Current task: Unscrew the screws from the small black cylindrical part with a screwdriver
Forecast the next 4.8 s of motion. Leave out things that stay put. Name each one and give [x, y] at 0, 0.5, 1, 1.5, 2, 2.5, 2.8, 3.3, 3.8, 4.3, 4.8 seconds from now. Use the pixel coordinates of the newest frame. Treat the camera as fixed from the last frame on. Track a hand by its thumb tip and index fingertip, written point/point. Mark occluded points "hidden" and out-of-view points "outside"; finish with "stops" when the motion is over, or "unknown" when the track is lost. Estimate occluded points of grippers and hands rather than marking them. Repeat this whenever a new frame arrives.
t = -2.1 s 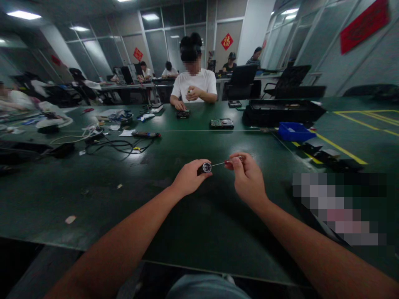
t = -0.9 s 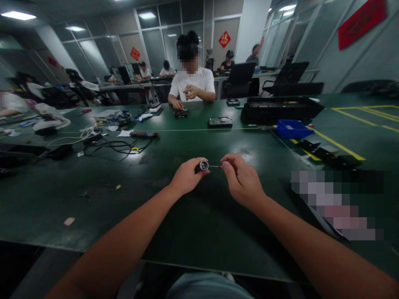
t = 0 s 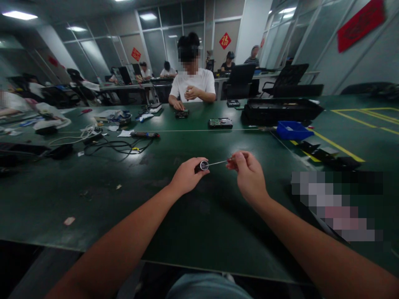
small screwdriver: [228, 161] [227, 166] [226, 166] [224, 163] [228, 160] [227, 167] [225, 166] [226, 161] [227, 161] [226, 166] [226, 170]
right hand: [236, 152]/[232, 155] [219, 163]/[224, 167] [219, 165]/[221, 165] [227, 159]/[225, 158] [235, 153]/[231, 156] [220, 162]/[230, 171] [223, 164]/[223, 163] [233, 153]/[229, 156] [232, 155]/[228, 158] [221, 162]/[226, 167] [216, 168]/[224, 172]

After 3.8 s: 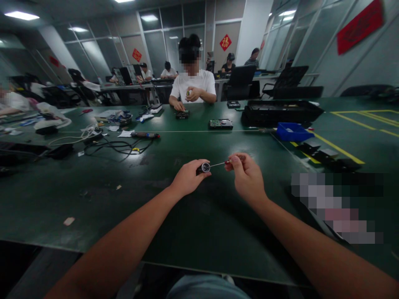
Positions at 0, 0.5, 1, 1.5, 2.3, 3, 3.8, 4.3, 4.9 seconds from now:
small screwdriver: [228, 162] [227, 167] [227, 171] [224, 169] [233, 163] [219, 198] [225, 174] [230, 163] [226, 161]
small round connector insert: [206, 167] [206, 169] [206, 169] [206, 170] [213, 199] [215, 205] [211, 173] [209, 170] [201, 164]
left hand: [209, 173]/[211, 163] [210, 175]/[211, 164] [210, 175]/[211, 164] [210, 175]/[211, 165] [206, 171]/[207, 162] [208, 174]/[209, 164] [216, 179]/[219, 170] [213, 177]/[215, 166] [202, 169]/[203, 153]
right hand: [233, 156]/[229, 159] [221, 163]/[227, 168] [216, 169]/[225, 173] [221, 169]/[218, 171] [241, 154]/[235, 156] [217, 212]/[216, 205] [215, 174]/[211, 171] [225, 163]/[221, 159] [230, 160]/[225, 155]

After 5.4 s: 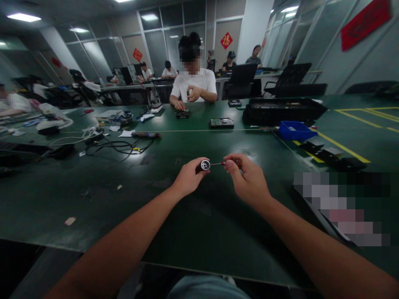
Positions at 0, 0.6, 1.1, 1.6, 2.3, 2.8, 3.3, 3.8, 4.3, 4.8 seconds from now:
black cylindrical part with silver rim: [203, 166] [206, 168] [205, 167] [204, 168] [206, 168] [206, 169] [208, 170] [208, 173] [206, 168] [203, 166]
small screwdriver: [227, 164] [229, 165] [229, 161] [237, 155] [253, 165] [241, 169] [228, 173] [228, 169] [228, 159] [231, 159]
small round connector insert: [205, 165] [208, 167] [207, 167] [232, 194] [232, 194] [243, 193] [215, 171] [212, 172] [208, 167] [205, 165]
left hand: [208, 171]/[210, 161] [211, 174]/[213, 163] [210, 174]/[212, 162] [210, 173]/[211, 162] [210, 173]/[212, 163] [211, 175]/[213, 164] [211, 176]/[216, 167] [216, 179]/[219, 169] [211, 173]/[213, 162] [208, 171]/[209, 161]
right hand: [227, 161]/[223, 159] [224, 164]/[225, 164] [233, 156]/[228, 156] [244, 152]/[241, 150] [243, 169]/[249, 171] [240, 195]/[245, 192] [218, 175]/[212, 173] [216, 171]/[216, 167] [224, 162]/[217, 161] [235, 159]/[232, 153]

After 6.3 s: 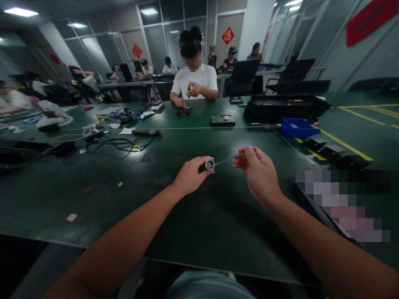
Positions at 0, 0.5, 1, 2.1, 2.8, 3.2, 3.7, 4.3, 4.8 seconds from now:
small screwdriver: [236, 156] [230, 161] [231, 167] [225, 164] [226, 165] [226, 165] [228, 164] [228, 163] [227, 160]
right hand: [247, 146]/[239, 152] [228, 159]/[229, 160] [220, 167]/[229, 171] [225, 163]/[221, 162] [228, 159]/[224, 161] [226, 161]/[221, 159] [227, 162]/[223, 157] [225, 162]/[224, 153] [228, 160]/[227, 157]

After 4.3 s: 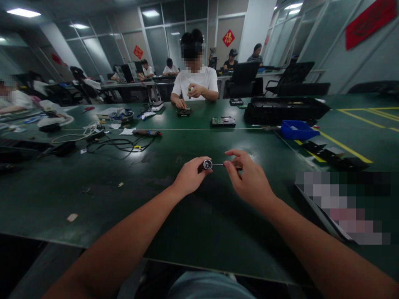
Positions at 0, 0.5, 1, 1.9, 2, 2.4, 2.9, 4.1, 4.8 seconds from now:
right hand: [226, 163]/[225, 154] [229, 161]/[228, 158] [233, 156]/[229, 155] [240, 151]/[235, 154] [239, 152]/[234, 155] [228, 158]/[235, 168] [234, 156]/[230, 155] [227, 161]/[231, 165] [242, 149]/[238, 155]

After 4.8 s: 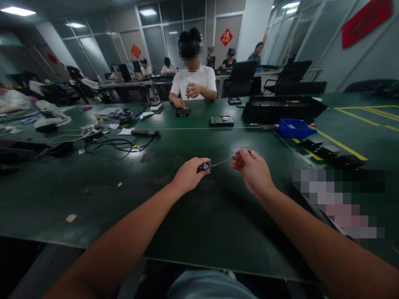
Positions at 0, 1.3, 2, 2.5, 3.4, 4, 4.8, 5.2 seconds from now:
black cylindrical part with silver rim: [204, 167] [205, 169] [206, 169] [206, 167] [209, 172] [210, 174] [205, 165] [205, 165]
small screwdriver: [233, 158] [233, 162] [219, 185] [225, 174] [227, 167] [227, 169] [232, 158] [230, 162]
small round connector insert: [207, 167] [213, 186] [215, 188] [212, 173] [214, 171] [214, 173] [207, 164] [208, 164]
left hand: [209, 171]/[212, 161] [208, 174]/[211, 164] [209, 174]/[211, 165] [207, 172]/[212, 162] [217, 178]/[221, 168] [217, 179]/[221, 168] [210, 170]/[211, 159] [211, 171]/[211, 160]
right hand: [240, 147]/[236, 154] [227, 164]/[223, 164] [219, 192]/[215, 191] [215, 177]/[210, 173] [217, 170]/[217, 166] [216, 171]/[219, 169] [237, 154]/[231, 151] [228, 157]/[232, 165]

